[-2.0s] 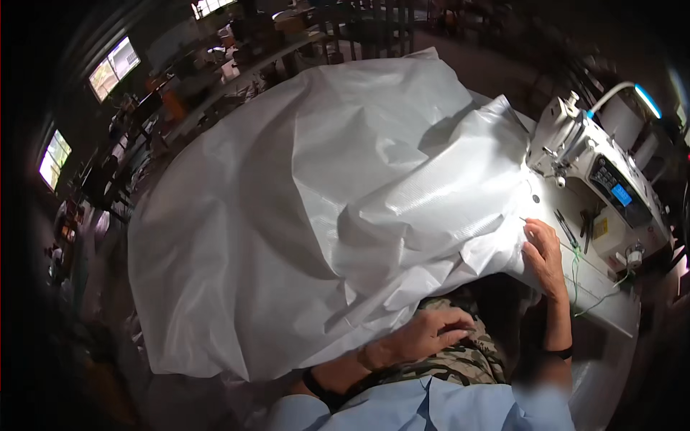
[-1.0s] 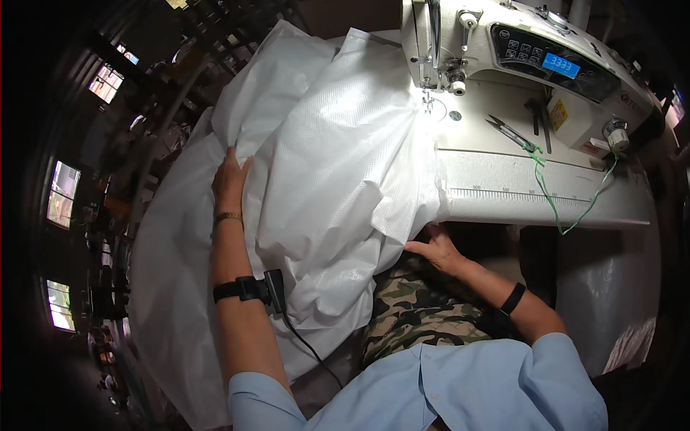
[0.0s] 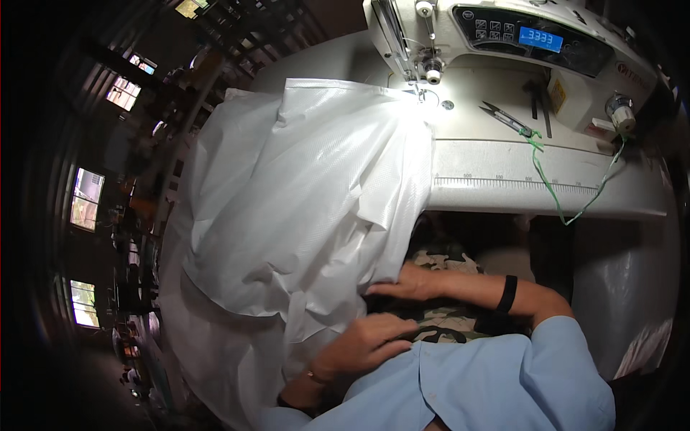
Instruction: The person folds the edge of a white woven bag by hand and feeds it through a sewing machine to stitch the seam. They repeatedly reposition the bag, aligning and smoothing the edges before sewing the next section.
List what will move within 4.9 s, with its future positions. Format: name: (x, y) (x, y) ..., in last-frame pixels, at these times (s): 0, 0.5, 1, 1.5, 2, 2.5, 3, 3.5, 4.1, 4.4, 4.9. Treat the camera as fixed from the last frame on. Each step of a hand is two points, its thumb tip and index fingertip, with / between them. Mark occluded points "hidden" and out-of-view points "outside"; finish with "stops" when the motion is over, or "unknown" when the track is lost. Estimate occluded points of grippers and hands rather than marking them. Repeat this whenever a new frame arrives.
white woven bag: (296, 226) (258, 226) (232, 243) (213, 235) (219, 242) (223, 229) (280, 227) (285, 243) (285, 234) (286, 229) (290, 230)
left hand: (409, 348)/(415, 329) (381, 314)/(365, 291) (323, 332)/(281, 300) unknown
right hand: (371, 292)/(365, 284) (244, 273)/(227, 258) (290, 306)/(266, 266) (325, 241)/(310, 226) (343, 265)/(328, 255) (346, 331)/(343, 323) (357, 339)/(355, 330) (387, 280)/(375, 259) (357, 286)/(352, 290) (342, 288)/(340, 284) (418, 146)/(421, 143)

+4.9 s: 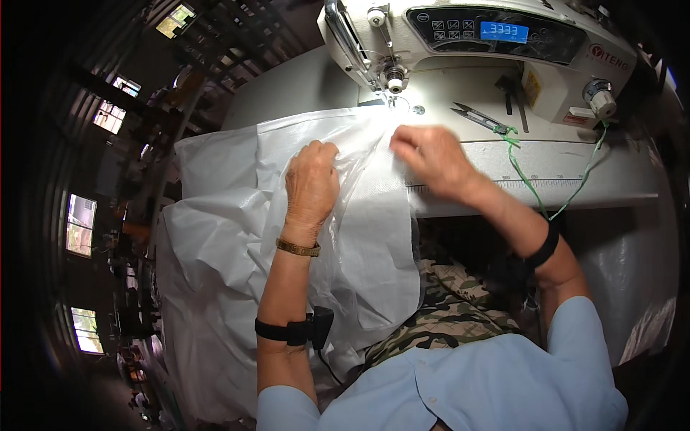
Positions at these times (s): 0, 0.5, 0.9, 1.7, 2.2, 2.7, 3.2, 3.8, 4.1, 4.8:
white woven bag: (275, 248) (279, 248) (282, 241) (286, 255) (275, 270) (283, 308) (274, 318) (270, 333) (272, 330) (266, 334)
left hand: (327, 166)/(331, 159) (329, 164)/(334, 150) (336, 162)/(346, 149) (362, 205)/(370, 181) (393, 301)/(394, 291) (372, 356)/(369, 352) (319, 362)/(318, 360) (352, 376)/(346, 374) (334, 363)/(330, 353) (337, 359)/(338, 355)
right hand: (393, 155)/(396, 151) (405, 113)/(405, 111) (400, 109)/(410, 103) (424, 224)/(428, 222) (389, 263)/(387, 263) (407, 295)/(409, 299) (439, 266)/(442, 271) (394, 363)/(395, 358) (414, 347)/(402, 342) (325, 355)/(336, 347)

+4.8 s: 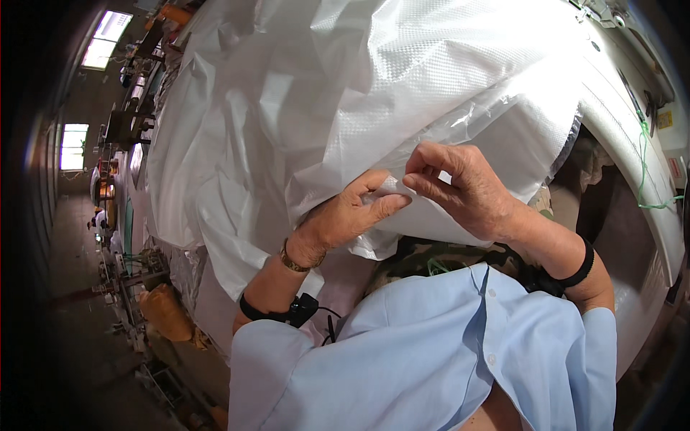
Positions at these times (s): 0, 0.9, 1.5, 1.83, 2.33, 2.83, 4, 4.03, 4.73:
white woven bag: (323, 119) (355, 127) (380, 119) (390, 105) (382, 97) (368, 82) (394, 65) (396, 62) (418, 62)
thin clear plastic strip: hidden (554, 163) (550, 227) (554, 160) (559, 164) (578, 91) (576, 87) (580, 86) hidden
left hand: (401, 199)/(399, 196) (319, 246)/(325, 252) (395, 278)/(399, 251) (483, 230)/(486, 224) (406, 266)/(407, 259) (385, 262)/(379, 260) (479, 201)/(482, 197) (479, 200)/(482, 198) (478, 207)/(479, 202)
right hand: (404, 182)/(416, 181) (530, 194)/(539, 200) (582, 202)/(583, 198) (499, 241)/(503, 226) (542, 203)/(544, 207) (641, 81)/(640, 89) (589, 72)/(583, 83) (597, 70)/(590, 78) (648, 215)/(637, 210)

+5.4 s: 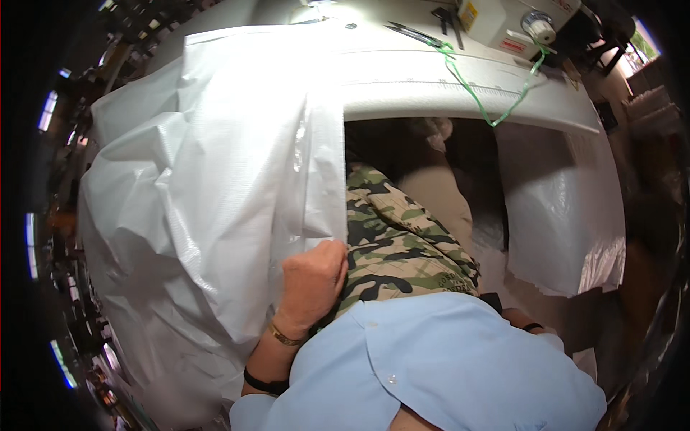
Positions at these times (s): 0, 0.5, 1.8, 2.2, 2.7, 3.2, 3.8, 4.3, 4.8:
white woven bag: (216, 199) (194, 215) (192, 231) (190, 229) (192, 219) (200, 214) (203, 215) (205, 208) (206, 200)
left hand: (344, 257)/(337, 260) (310, 234)/(320, 203) (199, 190)/(205, 184) (227, 175)/(235, 172) (292, 192)/(290, 185) (298, 211)/(293, 182) (309, 198)/(307, 191) (298, 191)/(307, 206) (279, 172)/(282, 179)
right hand: (497, 318)/(499, 317) (358, 202)/(367, 192) (308, 185)/(300, 189) (334, 210)/(327, 226) (370, 170)/(333, 188) (339, 191)/(334, 193) (318, 209)/(334, 208) (313, 225)/(321, 218) (294, 211)/(291, 185)

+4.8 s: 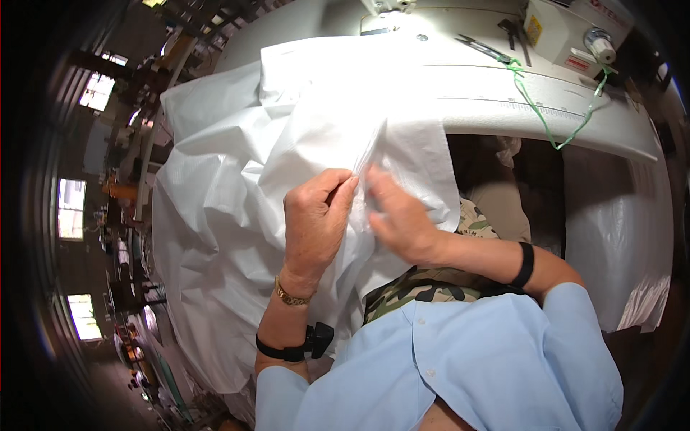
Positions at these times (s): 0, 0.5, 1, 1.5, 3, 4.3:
white woven bag: (280, 194) (278, 198) (275, 198) (274, 199) (269, 181) (267, 171)
left hand: (354, 177)/(356, 183) (388, 190)/(392, 193) (406, 194)/(407, 192) (401, 195)/(393, 205) (334, 56)/(335, 51) (402, 63)/(391, 62)
right hand: (364, 213)/(364, 188) (442, 175)/(456, 164) (421, 225)/(436, 227) (409, 240)/(411, 233) (403, 128)/(405, 124) (397, 143)/(402, 136)

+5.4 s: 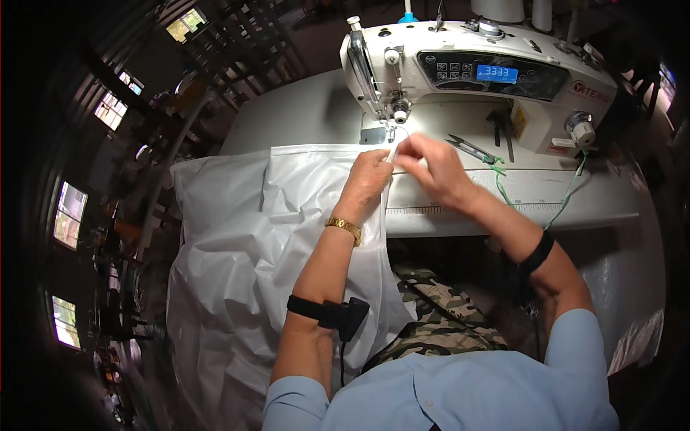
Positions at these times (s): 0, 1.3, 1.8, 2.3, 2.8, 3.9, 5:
white woven bag: (275, 264) (281, 266) (278, 267) (282, 270) (284, 265) (282, 271) (297, 308)
left hand: (387, 169)/(392, 158) (389, 169)/(391, 155) (390, 167)/(393, 153) (390, 164)/(388, 156) (389, 159)/(389, 152) (386, 152)/(385, 144) (369, 335)/(371, 330)
right hand: (397, 163)/(403, 154) (396, 140)/(401, 140) (404, 154)/(400, 148) (401, 153)/(399, 147) (405, 147)/(406, 146) (401, 153)/(400, 145) (448, 306)/(452, 303)

